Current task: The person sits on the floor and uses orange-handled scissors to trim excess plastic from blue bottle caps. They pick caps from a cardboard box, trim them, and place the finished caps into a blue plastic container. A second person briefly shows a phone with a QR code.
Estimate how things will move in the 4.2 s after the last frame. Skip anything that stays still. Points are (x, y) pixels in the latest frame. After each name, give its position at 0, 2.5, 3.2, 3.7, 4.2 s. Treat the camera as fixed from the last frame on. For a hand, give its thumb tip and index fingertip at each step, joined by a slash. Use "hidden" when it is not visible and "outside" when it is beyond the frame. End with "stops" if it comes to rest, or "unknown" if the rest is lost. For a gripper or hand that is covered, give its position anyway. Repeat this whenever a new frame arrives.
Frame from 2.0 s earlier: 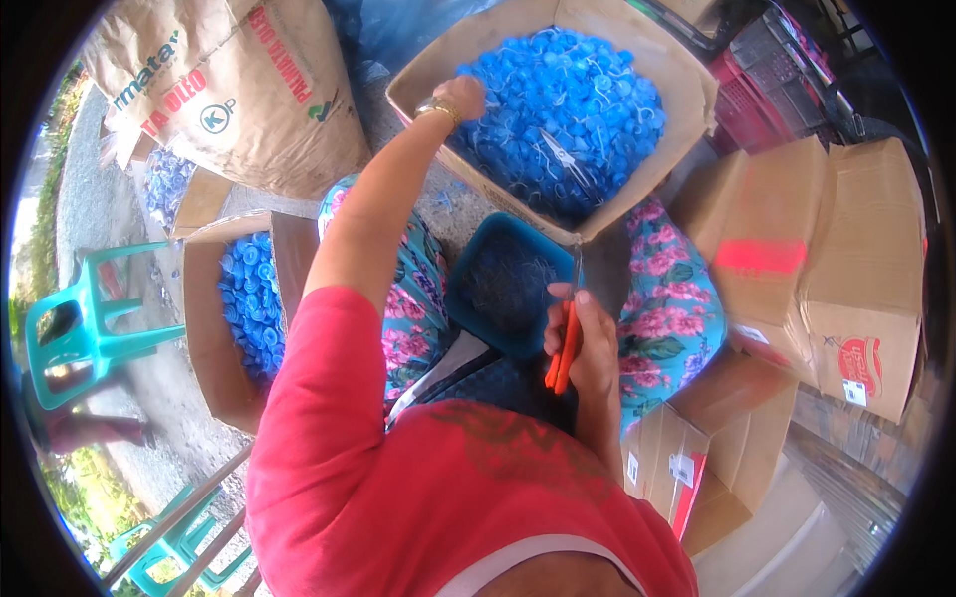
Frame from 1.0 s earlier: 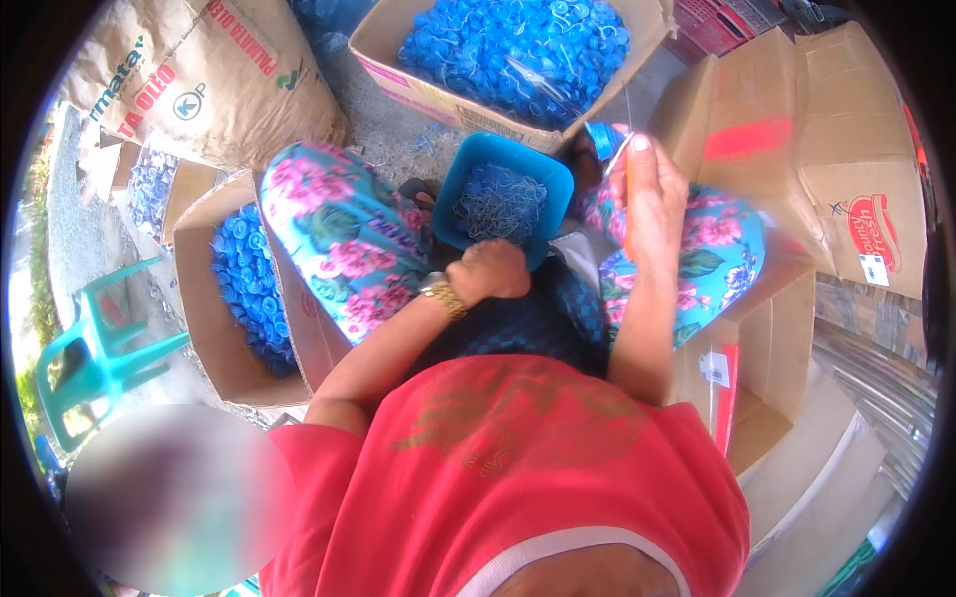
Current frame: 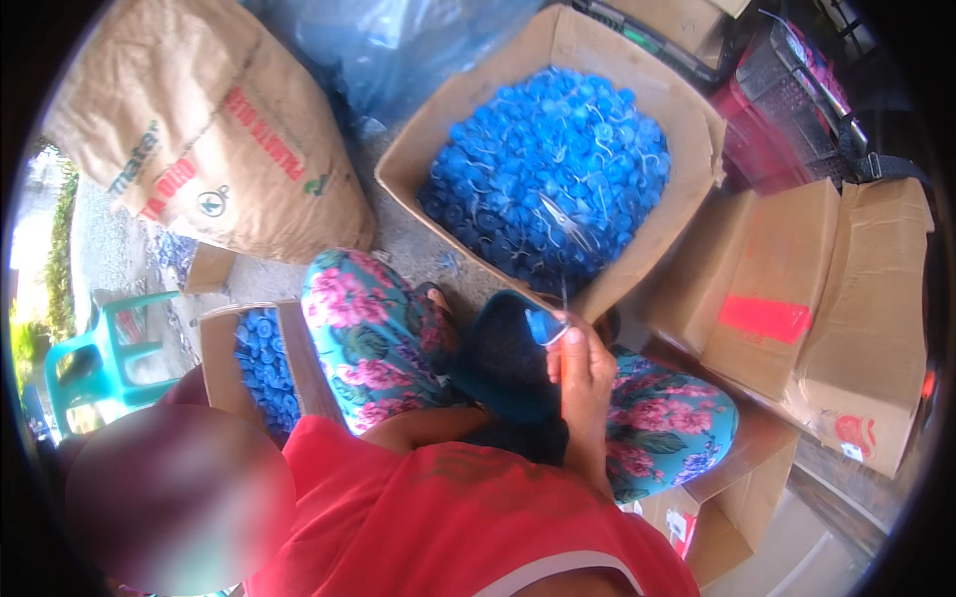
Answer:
orange-handled cutting tool: (566, 316) (567, 388) (555, 413) (547, 379) (571, 413)
blue plastic cap: (542, 325) (540, 348) (523, 363) (531, 381) (526, 387)
left hand: (539, 415)/(532, 409) (284, 433)/(153, 291) (532, 381)/(536, 341) (547, 388)/(550, 360) (533, 391)/(546, 380)
right hand: (572, 329)/(554, 317) (593, 352)/(560, 340) (577, 387)/(548, 354) (559, 392)/(558, 361) (557, 395)/(551, 376)

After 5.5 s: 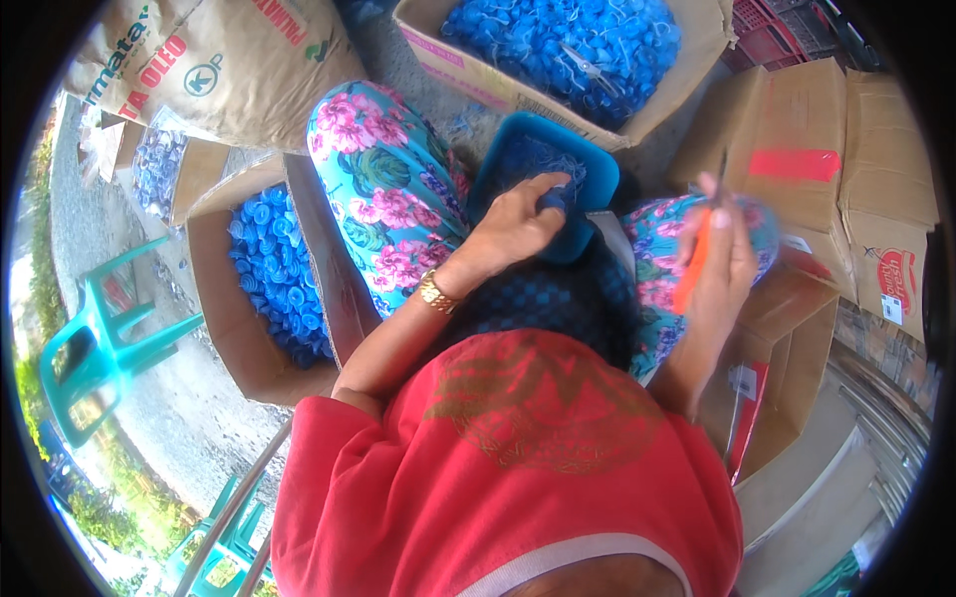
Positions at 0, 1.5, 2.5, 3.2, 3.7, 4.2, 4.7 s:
orange-handled cutting tool: (699, 246) (616, 190) (609, 238) (612, 235) (615, 244) (616, 247) (607, 244)
blue plastic cap: (556, 199) (603, 133) (588, 130) (584, 134) (588, 141) stops
left hand: (562, 212)/(566, 178) (600, 155)/(603, 101) (599, 160)/(595, 104) (596, 172)/(594, 108) stops
right hand: (722, 209)/(703, 180) (613, 195)/(631, 133) (621, 193)/(608, 137) (625, 202)/(607, 140) (627, 208)/(609, 143) (628, 209)/(615, 141) (626, 200)/(612, 140)

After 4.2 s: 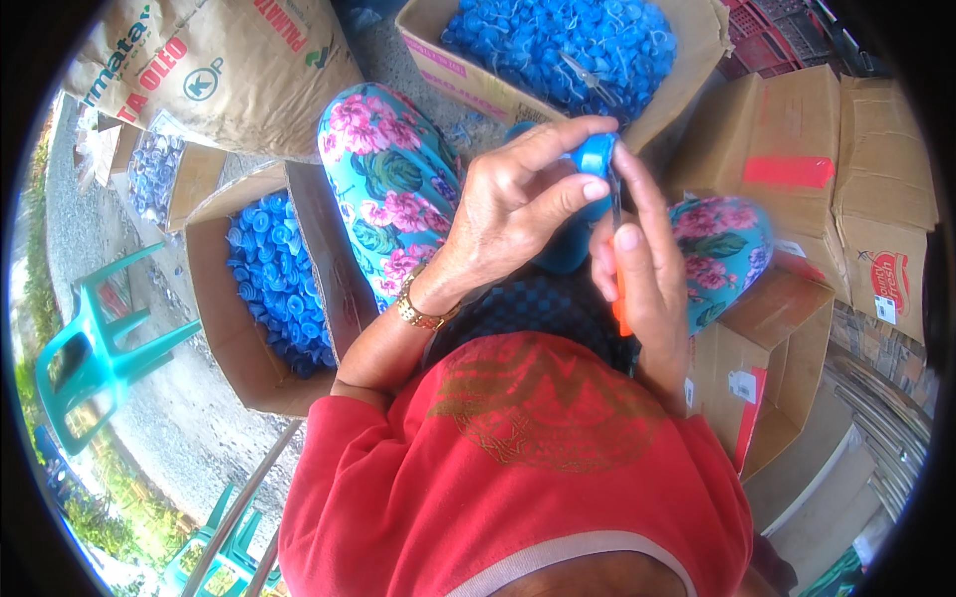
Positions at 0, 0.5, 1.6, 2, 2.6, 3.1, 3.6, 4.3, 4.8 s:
orange-handled cutting tool: (620, 257) (610, 254) (619, 251) (626, 234) (613, 228) hidden hidden (612, 261) (610, 278)
blue plastic cap: (593, 154) (597, 152) (577, 138) (587, 147) (600, 176) (601, 189) (611, 178) (598, 152) (596, 179)
left hand: (602, 191)/(602, 125) (604, 185)/(600, 124) (564, 140)/(579, 105) (571, 140)/(590, 112) (581, 130)/(620, 155) (574, 128)/(604, 160) (592, 131)/(603, 142) (627, 159)/(621, 140) (652, 208)/(621, 149)
right hand: (633, 220)/(618, 152) (630, 211)/(615, 152) (635, 215)/(625, 158) (635, 231)/(627, 175) (619, 230)/(611, 175) (615, 228)/(601, 174) (625, 218)/(611, 163) (635, 214)/(616, 166) (631, 234)/(615, 177)

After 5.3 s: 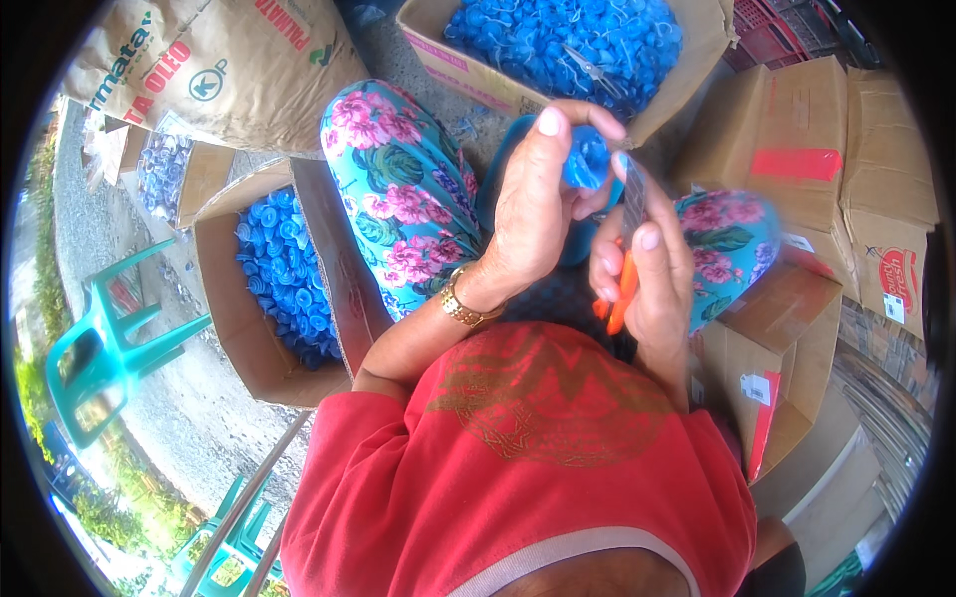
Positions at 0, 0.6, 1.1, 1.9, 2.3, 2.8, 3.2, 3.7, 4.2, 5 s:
orange-handled cutting tool: (627, 251) (602, 234) (622, 249) (650, 197) (744, 231) (748, 231) (747, 231) (766, 195) hidden hidden
blue plastic cap: (586, 158) (591, 167) (544, 152) (631, 128) (529, 105) (519, 110) (519, 114) (530, 118) stops
left hand: (540, 102)/(615, 139) (548, 120)/(607, 153) (518, 121)/(554, 145) (627, 134)/(635, 102) (525, 95)/(533, 83) (510, 97)/(522, 91) (511, 99)/(523, 93) (520, 103)/(532, 96) stops
right hand: (654, 222)/(611, 169) (600, 240)/(611, 187) (573, 220)/(588, 172) (632, 198)/(659, 152) (723, 167)/(741, 165) (732, 182)/(752, 183) (735, 185)/(750, 188) (751, 207)/(764, 208) (810, 383)/(791, 354) (816, 447)/(797, 403)

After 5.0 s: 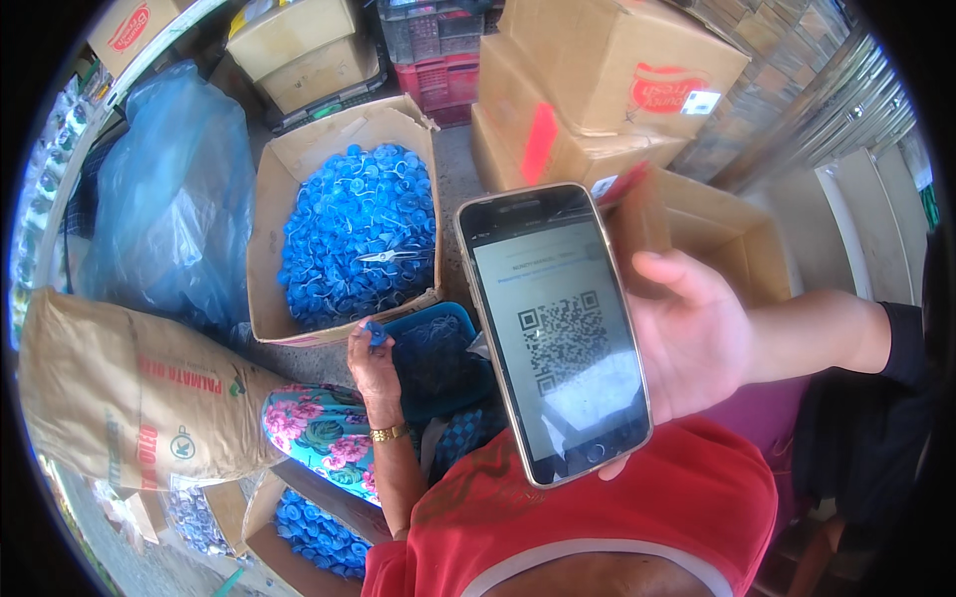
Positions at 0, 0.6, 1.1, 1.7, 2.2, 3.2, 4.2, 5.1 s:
orange-handled cutting tool: hidden hidden hidden hidden hidden hidden (560, 243) (417, 317)
blue plastic cap: (375, 334) (379, 329) (378, 331) (374, 333) (377, 330) (397, 319) (381, 325) (364, 310)
left hand: (365, 330)/(368, 317) (368, 328)/(372, 315) (365, 329)/(371, 316) (357, 329)/(368, 316) (365, 326)/(372, 315) (372, 323)/(382, 313) (367, 324)/(373, 310) (344, 320)/(353, 277)
right hand: (661, 345)/(613, 341) (643, 348)/(592, 341) (642, 345)/(584, 336) (631, 348)/(572, 335) (668, 369)/(575, 338) (540, 239)/(548, 217) (516, 228)/(528, 213) (413, 319)/(396, 281)

